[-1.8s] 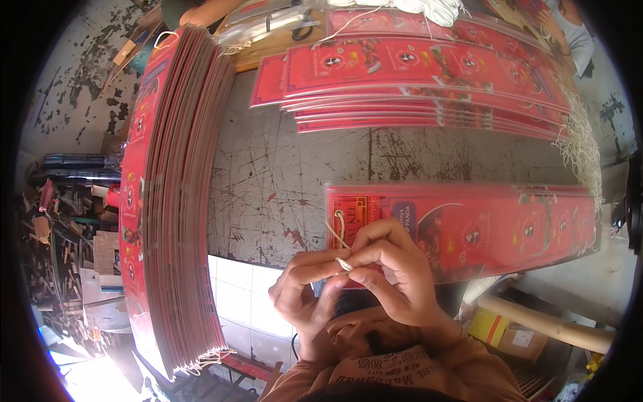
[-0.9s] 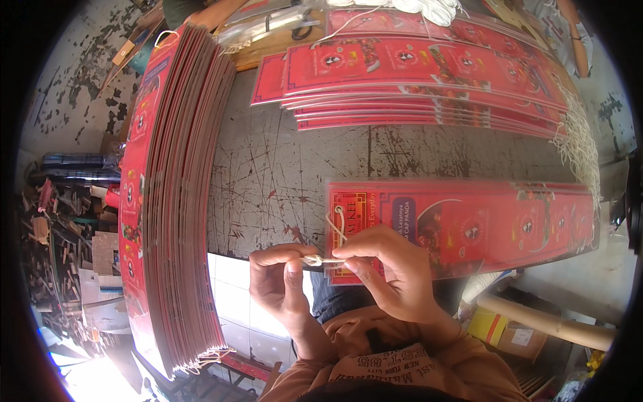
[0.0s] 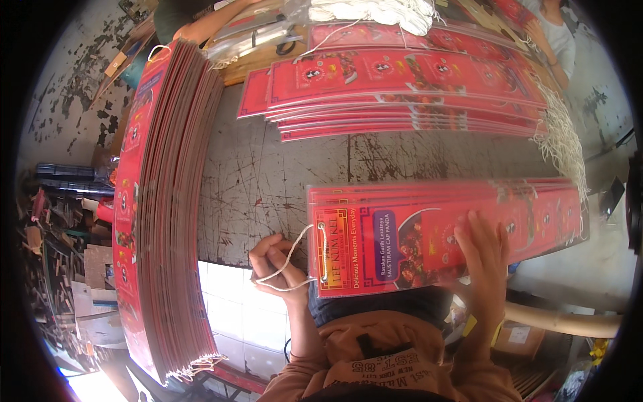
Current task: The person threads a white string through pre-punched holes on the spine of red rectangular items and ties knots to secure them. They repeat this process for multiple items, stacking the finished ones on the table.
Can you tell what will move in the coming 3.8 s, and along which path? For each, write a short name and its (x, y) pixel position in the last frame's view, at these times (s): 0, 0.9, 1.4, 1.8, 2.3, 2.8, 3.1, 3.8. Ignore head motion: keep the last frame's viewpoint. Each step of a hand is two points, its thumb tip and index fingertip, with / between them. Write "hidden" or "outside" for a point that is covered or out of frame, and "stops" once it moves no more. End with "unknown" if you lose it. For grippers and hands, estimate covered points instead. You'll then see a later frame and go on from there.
red rectangular hanger card with white back: (450, 240) (443, 224) (434, 161) (439, 163) (440, 160) (432, 111) (432, 109) (441, 162)
white string: (290, 261) (275, 246) (291, 189) (289, 181) (288, 180) (278, 131) (278, 111) (283, 185)
right hand: (436, 284)/(460, 229) (441, 273)/(448, 232) (478, 165)/(487, 122) (477, 210)/(477, 175) (499, 194)/(491, 170) (518, 109)/(513, 82) (504, 138)/(499, 97) (490, 192)/(483, 167)

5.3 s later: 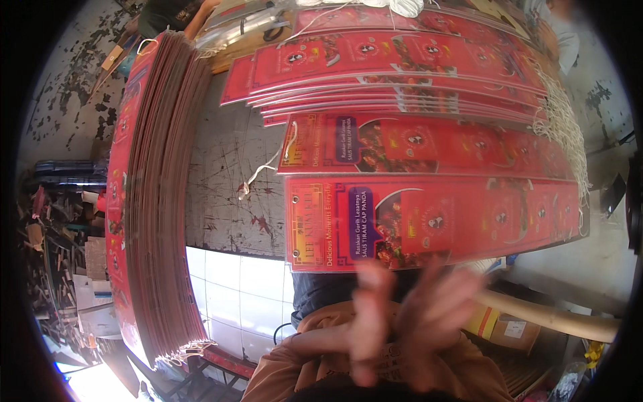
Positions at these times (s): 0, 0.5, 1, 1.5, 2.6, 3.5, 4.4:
red rectangular hanger card with white back: (426, 146) (426, 146) (426, 146) (424, 106) (419, 122) (406, 85) (407, 100)
white string: (262, 169) (262, 169) (265, 151) (268, 135) (265, 116) (242, 94) (242, 127)
left hand: (348, 351)/(334, 287) (404, 367)/(415, 296) (269, 169)/(285, 134) (263, 115)/(261, 109) (281, 138)/(258, 111) (288, 123)/(239, 92) (261, 160)/(243, 141)
right hand: outside/(499, 324) (449, 340)/(489, 267) (550, 265)/(550, 244) (550, 255)/(549, 239) (572, 242)/(573, 239) (571, 238)/(567, 240) (565, 241)/(571, 244)

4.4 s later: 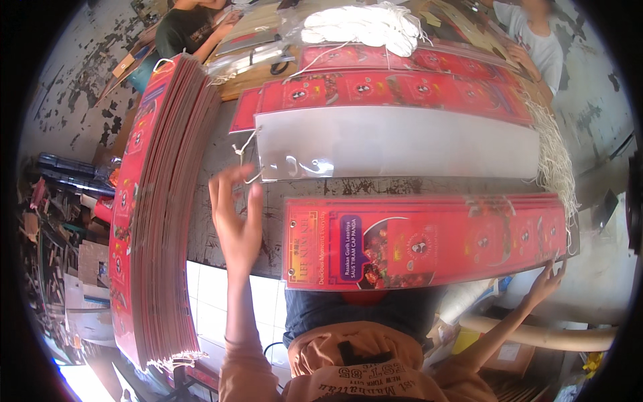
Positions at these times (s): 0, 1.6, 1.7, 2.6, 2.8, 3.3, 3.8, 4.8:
red rectangular hanger card: (426, 243) (411, 271) (410, 271) (423, 264) stops
white string: (561, 252) (434, 292) (433, 293) (315, 326) stops
left hand: (262, 187)/(246, 168) (251, 301)/(256, 293) (253, 301)/(256, 293) (299, 313)/(325, 307) (300, 317)/(315, 304) (303, 321)/(315, 314) (308, 324)/(317, 315) (308, 319)/(313, 315)
right hand: (553, 260)/(560, 262) (367, 290)/(370, 280) (355, 291)/(355, 281) (337, 334)/(328, 318) (335, 333)/(326, 315) (328, 333)/(316, 325) (321, 330)/(318, 325) (320, 337)/(320, 323)

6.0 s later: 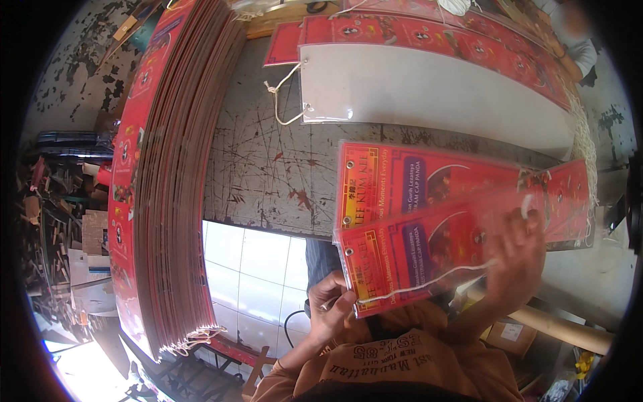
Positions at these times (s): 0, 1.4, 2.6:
red rectangular hanger card: (472, 236) (477, 241) (505, 219)
white string: (432, 281) (345, 261) (370, 268)
left hand: (341, 291)/(357, 287) (304, 255)/(312, 257) (316, 336)/(344, 319)
right hand: (539, 229)/(528, 233) (364, 296)/(377, 249) (383, 318)/(387, 313)

